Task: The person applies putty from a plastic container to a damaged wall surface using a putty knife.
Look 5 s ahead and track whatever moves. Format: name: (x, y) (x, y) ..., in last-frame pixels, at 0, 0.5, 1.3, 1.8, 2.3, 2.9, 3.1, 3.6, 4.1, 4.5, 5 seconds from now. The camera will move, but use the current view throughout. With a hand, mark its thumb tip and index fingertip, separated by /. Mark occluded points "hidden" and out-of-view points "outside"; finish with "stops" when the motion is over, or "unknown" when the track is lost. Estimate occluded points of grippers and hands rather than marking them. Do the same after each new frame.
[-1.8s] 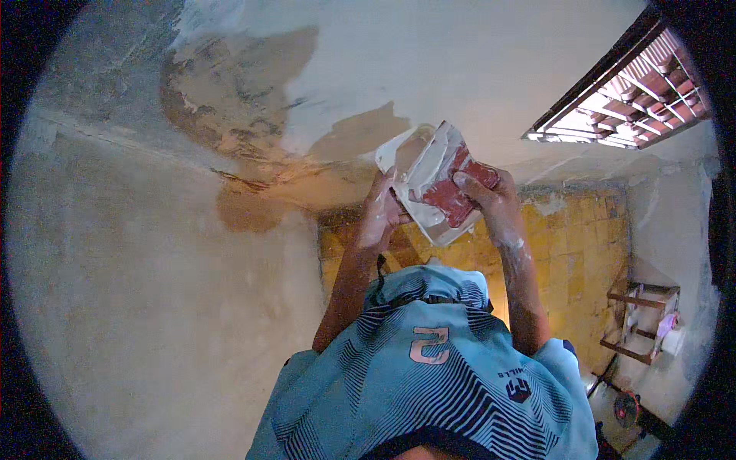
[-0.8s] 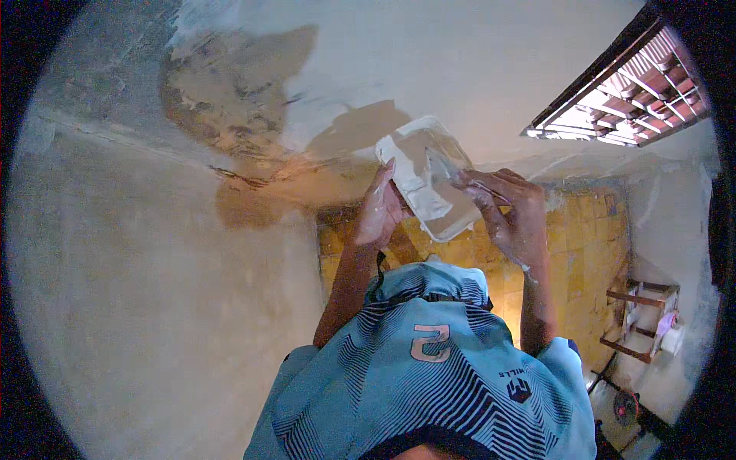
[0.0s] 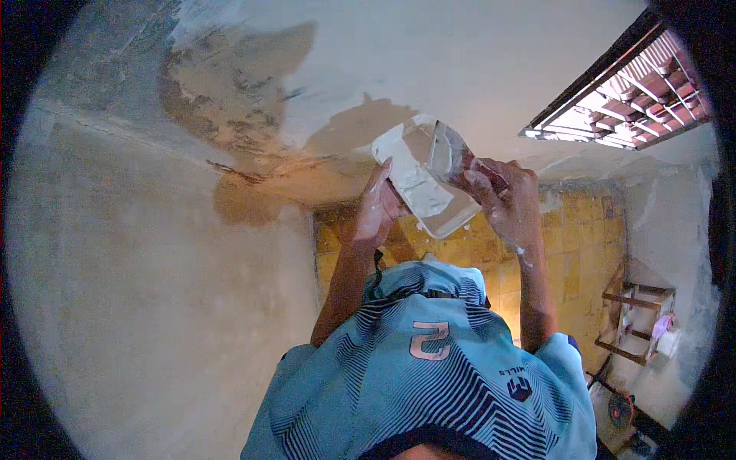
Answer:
white plastic putty container: (423, 178) (419, 170) (410, 167) (429, 150) (438, 128) (390, 153) (378, 154) (367, 159) (342, 167) (330, 172) (320, 178)
red putty knife: (458, 160) (468, 144) (449, 159) (507, 136) (562, 80) (489, 30) (505, 29) (565, 20) outside outside outside
left hand: (386, 160)/(405, 157) (378, 156)/(396, 150) (373, 152)/(395, 145) (386, 132)/(411, 123) (390, 123)/(413, 114) (344, 157)/(369, 138) (331, 161)/(355, 140) (323, 164)/(344, 144) (296, 176)/(318, 156) (285, 184)/(307, 163) (280, 186)/(302, 167)
right hand: (472, 178)/(470, 163) (478, 161)/(480, 151) (455, 151)/(449, 154) (536, 139)/(519, 128) (568, 100)/(565, 79) (497, 56)/(497, 31) (505, 54)/(508, 26) (566, 48)/(559, 20) (510, 12)/outside (502, 7)/outside outside

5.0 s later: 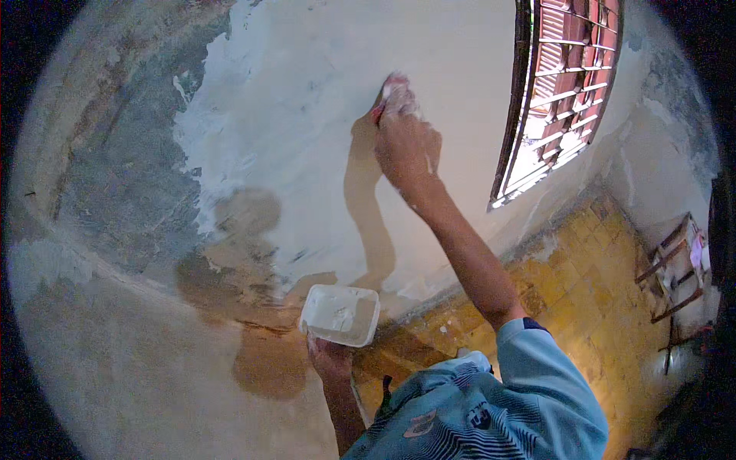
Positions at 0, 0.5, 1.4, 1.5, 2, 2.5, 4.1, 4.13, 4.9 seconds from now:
white plastic putty container: (340, 315) (344, 315) (389, 289) (400, 282) (405, 286) (404, 281) (434, 250) (438, 249) (447, 246)
red putty knife: (393, 99) (379, 140) (439, 117) (416, 123) (459, 89) (482, 60) outside outside outside
left hand: (309, 329)/(323, 310) (313, 329)/(325, 310) (359, 309)/(366, 290) (365, 303)/(372, 283) (375, 303)/(383, 283) (370, 296)/(380, 277) (400, 269)/(407, 252) (404, 265)/(412, 248) (415, 266)/(418, 247)
right hand: (390, 129)/(401, 99) (405, 175)/(382, 148) (463, 146)/(445, 132) (439, 145)/(417, 132) (481, 120)/(462, 105) (501, 83)/(481, 70) outside outside outside

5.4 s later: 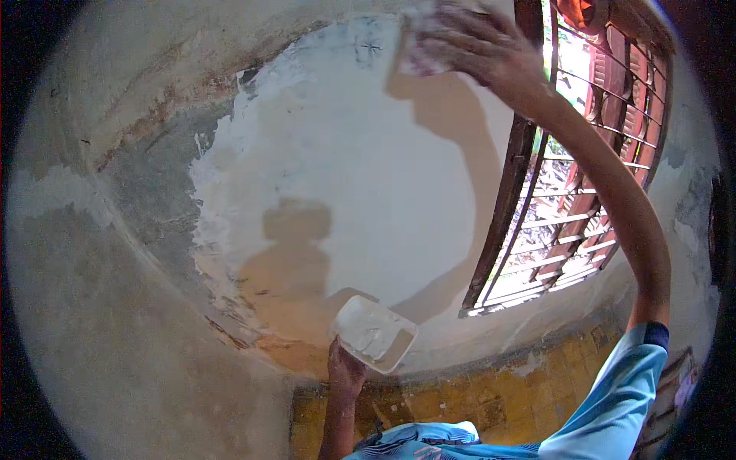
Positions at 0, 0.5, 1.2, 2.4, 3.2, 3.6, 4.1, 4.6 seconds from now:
white plastic putty container: (375, 333) (371, 334) (384, 331) (283, 370) (258, 367) (264, 359) (262, 362) (243, 360)
red putty knife: (428, 41) (538, 79) (465, 63) (339, 337) (266, 360) (263, 344) (240, 345) (226, 352)
left hand: (337, 336)/(353, 324) (335, 333)/(352, 322) (347, 332)/(364, 321) (257, 375)/(273, 367) (242, 369)/(249, 364) (246, 361)/(259, 357) (240, 358)/(251, 351) (224, 353)/(238, 352)
right hand: (458, 68)/(427, 43) (549, 99)/(533, 75) (485, 90)/(461, 69) (352, 347)/(353, 335) (260, 353)/(266, 352) (256, 339)/(264, 338) (235, 341)/(241, 339) (224, 348)/(227, 344)

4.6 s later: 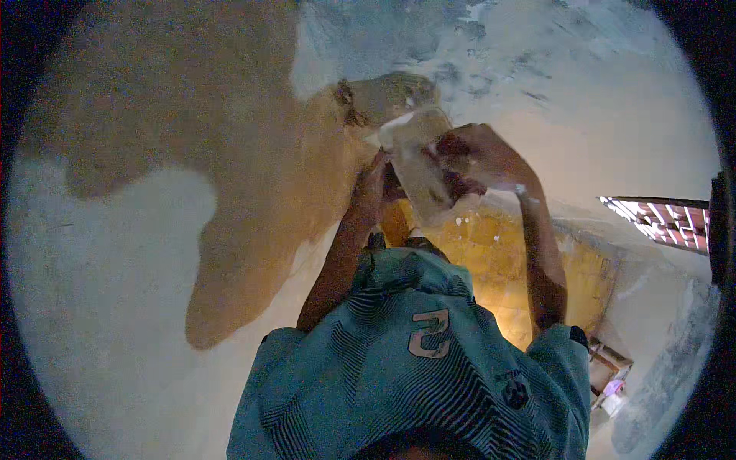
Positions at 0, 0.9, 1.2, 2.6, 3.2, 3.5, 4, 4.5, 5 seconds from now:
white plastic putty container: (422, 167) (447, 160) (454, 160) (463, 126) (501, 105) (492, 105) (455, 114) (448, 121) (441, 121)
red putty knife: (449, 168) (467, 158) (494, 152) (521, 120) (634, 74) hidden outside hidden hidden
left hand: (391, 151)/(406, 148) (414, 140)/(428, 138) (418, 139)/(432, 133) (425, 100)/(451, 101) (454, 62)/(477, 67) (444, 68)/(469, 72) (409, 96)/(435, 92) (401, 101)/(423, 96) (390, 105)/(414, 97)
right hand: (453, 162)/(446, 152) (478, 156)/(467, 147) (503, 143)/(494, 139) (545, 124)/(532, 113) (656, 93)/(635, 73) unknown

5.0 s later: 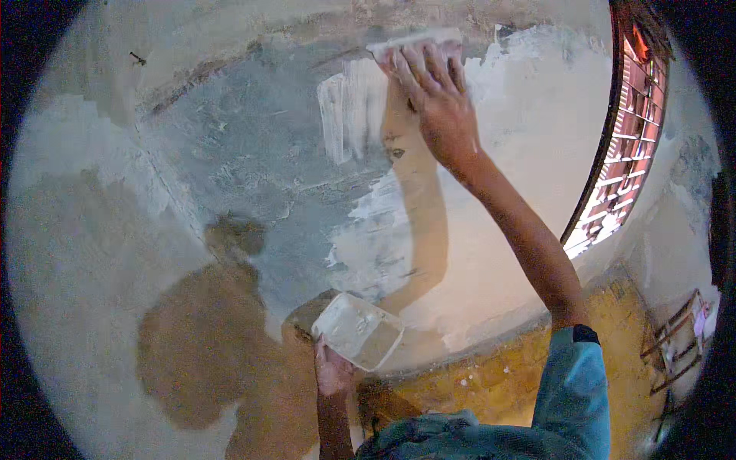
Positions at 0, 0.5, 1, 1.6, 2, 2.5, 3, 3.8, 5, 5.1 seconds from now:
white plastic putty container: (358, 331) (359, 326) (367, 324) (377, 323) (372, 327) (368, 330) (368, 321) (354, 324) stops
red putty knife: (416, 59) (437, 56) (446, 56) (443, 54) (469, 87) (453, 112) (407, 84) (469, 132) (464, 55) (466, 55)
left hand: (317, 338)/(334, 324) (321, 333)/(337, 319) (330, 331)/(345, 316) (340, 329)/(352, 315) (334, 336)/(347, 320) (332, 336)/(348, 321) (333, 333)/(345, 317) (317, 334)/(331, 319) stops
right hand: (415, 106)/(394, 66) (433, 101)/(415, 62) (449, 102)/(425, 71) (447, 89)/(423, 68) (466, 116)/(449, 97) (455, 154)/(437, 118) (411, 132)/(385, 99) (477, 167)/(455, 139) (480, 52)/(478, 54) (479, 52)/(485, 52)

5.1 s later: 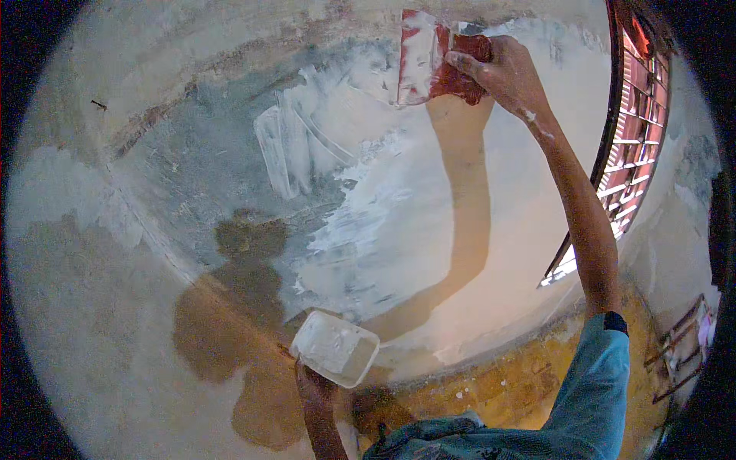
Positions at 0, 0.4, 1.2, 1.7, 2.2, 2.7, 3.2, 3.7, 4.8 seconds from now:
white plastic putty container: (336, 348) (335, 348) (331, 345) (355, 349) (368, 344) (370, 349) (370, 363) (372, 359) (359, 333)
red putty knife: (437, 61) (515, 49) (456, 128) (446, 113) (392, 328) (390, 333) (374, 353) (375, 350) (375, 309)
left hand: (300, 355)/(315, 341) (299, 357)/(313, 345) (292, 351)/(307, 337) (325, 361)/(333, 340) (345, 369)/(354, 350) (352, 370)/(361, 353) (342, 365)/(353, 354) (344, 365)/(351, 347) (316, 330)/(343, 315)
right hand: (451, 56)/(462, 54) (527, 44)/(528, 39) (483, 153)/(463, 137) (481, 144)/(451, 124) (389, 318)/(392, 317) (380, 321)/(386, 315) (367, 342)/(363, 335) (363, 344)/(360, 340) (390, 307)/(378, 291)

